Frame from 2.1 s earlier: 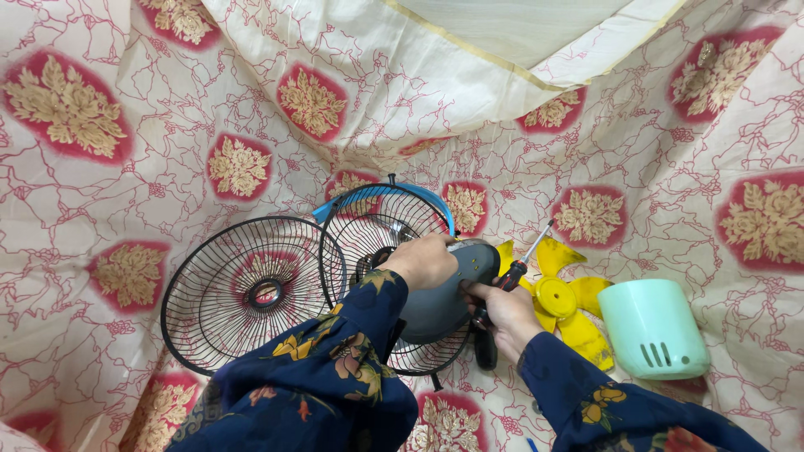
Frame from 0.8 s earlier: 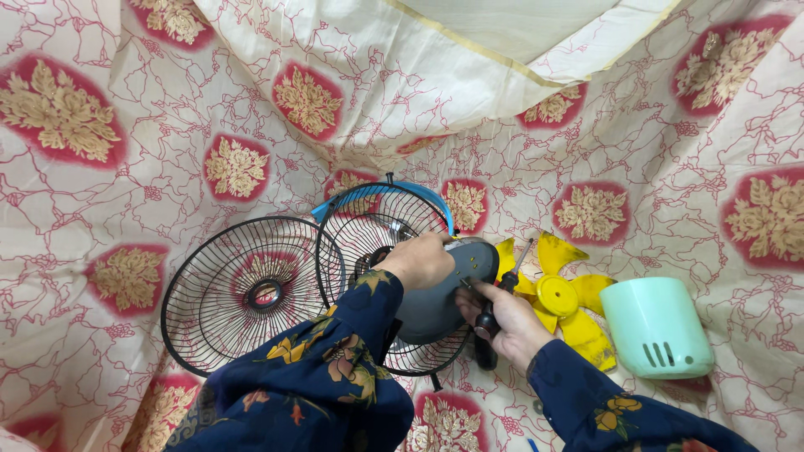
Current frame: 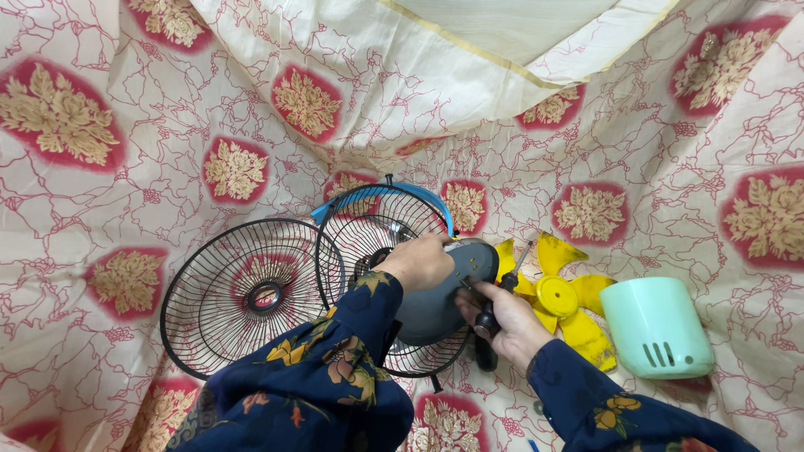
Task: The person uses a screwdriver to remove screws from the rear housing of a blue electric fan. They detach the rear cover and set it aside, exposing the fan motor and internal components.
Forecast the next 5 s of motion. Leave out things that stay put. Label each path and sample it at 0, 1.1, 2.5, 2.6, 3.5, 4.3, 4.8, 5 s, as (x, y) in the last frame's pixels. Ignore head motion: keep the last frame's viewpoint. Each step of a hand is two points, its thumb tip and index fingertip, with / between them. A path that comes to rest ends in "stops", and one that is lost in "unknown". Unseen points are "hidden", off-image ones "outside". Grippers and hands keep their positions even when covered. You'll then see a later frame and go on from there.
screwdriver with black and red handle: (507, 281) (512, 266) (512, 268) (509, 274) (519, 260) stops
right hand: (478, 283)/(470, 285) (465, 286)/(481, 285) (466, 283)/(472, 282) (472, 281)/(471, 285) (471, 284)/(490, 280) (463, 285)/(482, 288) (476, 279)/(470, 282) (469, 282)/(478, 284)

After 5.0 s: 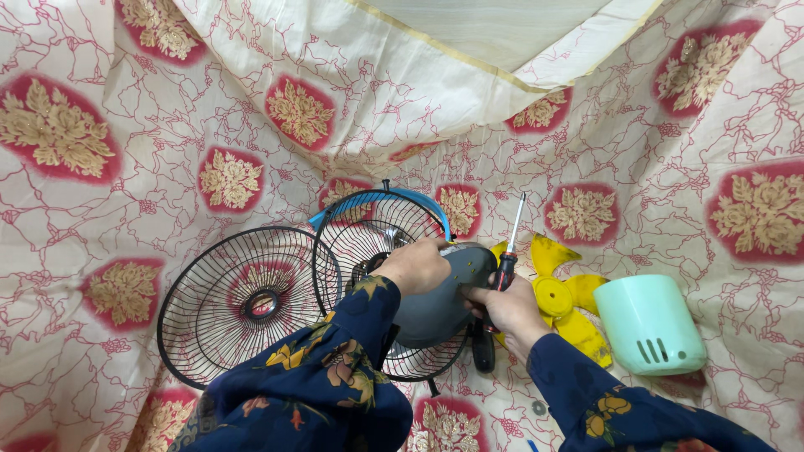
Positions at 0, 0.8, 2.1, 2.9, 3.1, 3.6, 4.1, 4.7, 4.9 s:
screwdriver with black and red handle: (507, 262) (504, 271) (520, 270) (516, 290) (523, 289) (523, 291) (521, 290) (508, 257) (510, 250)
fan body with grey base and blue handle: (404, 284) (403, 285) (401, 282) (401, 285) (403, 284) (403, 284) (405, 280) (391, 290) (388, 290)
left hand: (439, 265)/(443, 243) (439, 266)/(444, 245) (467, 299)/(475, 279) (502, 326)/(481, 284) (509, 333)/(495, 313) (449, 273)/(437, 256) (463, 291)/(443, 258) (452, 276)/(431, 252) (453, 272)/(430, 253)
right hand: (464, 287)/(474, 289) (478, 290)/(466, 288) (481, 299)/(482, 296) (487, 301)/(481, 302) (501, 300)/(486, 297) (499, 298)/(490, 302) (492, 296)/(484, 302) (472, 286)/(469, 282) (468, 280)/(467, 275)

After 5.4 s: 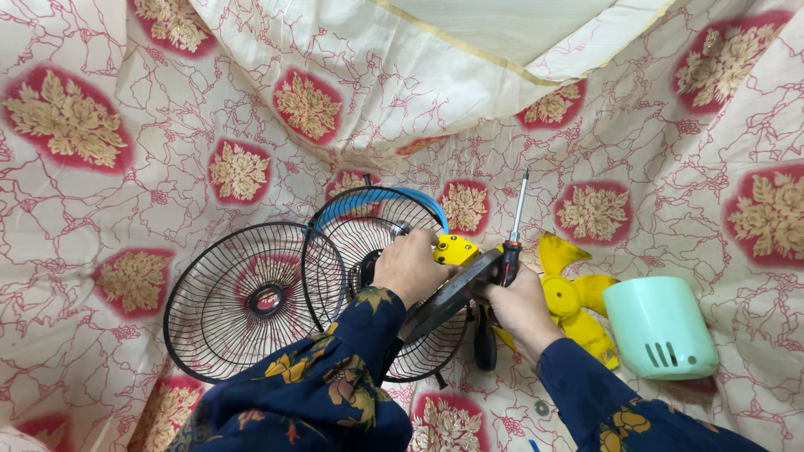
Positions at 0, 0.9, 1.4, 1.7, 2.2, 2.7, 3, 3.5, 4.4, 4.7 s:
screwdriver with black and red handle: (513, 246) (504, 237) (525, 276) (517, 279) (518, 280) (518, 279) (522, 270) (519, 280) (506, 287) (507, 285)
left hand: (458, 272)/(434, 243) (448, 261)/(474, 237) (454, 289)/(481, 257) (445, 285)/(479, 264) (451, 282)/(478, 262) (450, 291)/(482, 265) (451, 288)/(478, 269) (444, 282)/(475, 255) (469, 266)/(467, 252) (462, 271)/(465, 252)
right hand: (473, 285)/(476, 274) (484, 275)/(499, 263) (492, 292)/(485, 292) (481, 306)/(480, 299) (486, 301)/(483, 300) (487, 301)/(486, 299) (488, 303)/(482, 296) (480, 298)/(479, 295) (470, 290)/(463, 292) (465, 297)/(464, 295)

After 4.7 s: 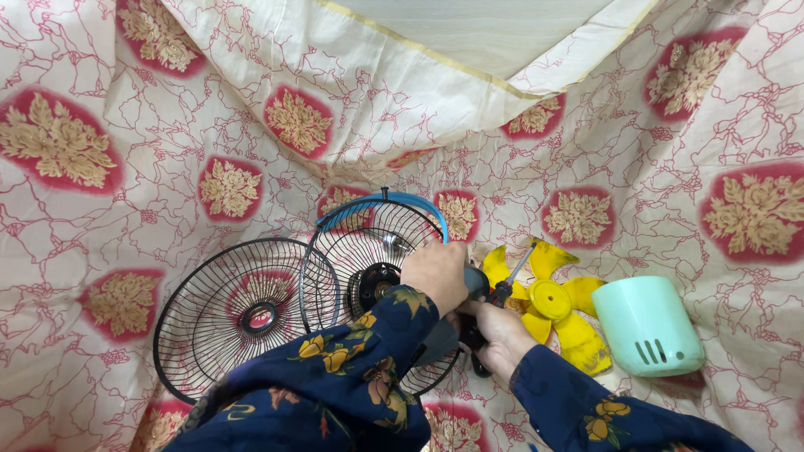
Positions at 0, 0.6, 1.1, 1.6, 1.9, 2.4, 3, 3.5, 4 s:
screwdriver with black and red handle: (501, 290) (504, 282) (496, 290) (499, 272) (500, 284) (503, 284) (489, 268) (505, 277) (542, 329)
fan body with grey base and blue handle: (391, 294) (392, 293) (391, 294) (390, 294) (391, 291) (389, 292) (378, 283) (396, 293) (400, 295)
left hand: (458, 277)/(459, 259) (455, 279)/(457, 259) (452, 281)/(459, 259) (452, 277)/(455, 257) (451, 276)/(454, 257) (451, 275)/(453, 254) (438, 258)/(440, 241) (449, 278)/(453, 254) (455, 284)/(459, 249)
right hand: (460, 304)/(459, 302) (460, 298)/(464, 292) (463, 303)/(456, 302) (457, 299)/(466, 295) (464, 294)/(455, 301) (464, 298)/(463, 299) (449, 278)/(447, 280) (464, 294)/(463, 296) (546, 335)/(532, 347)

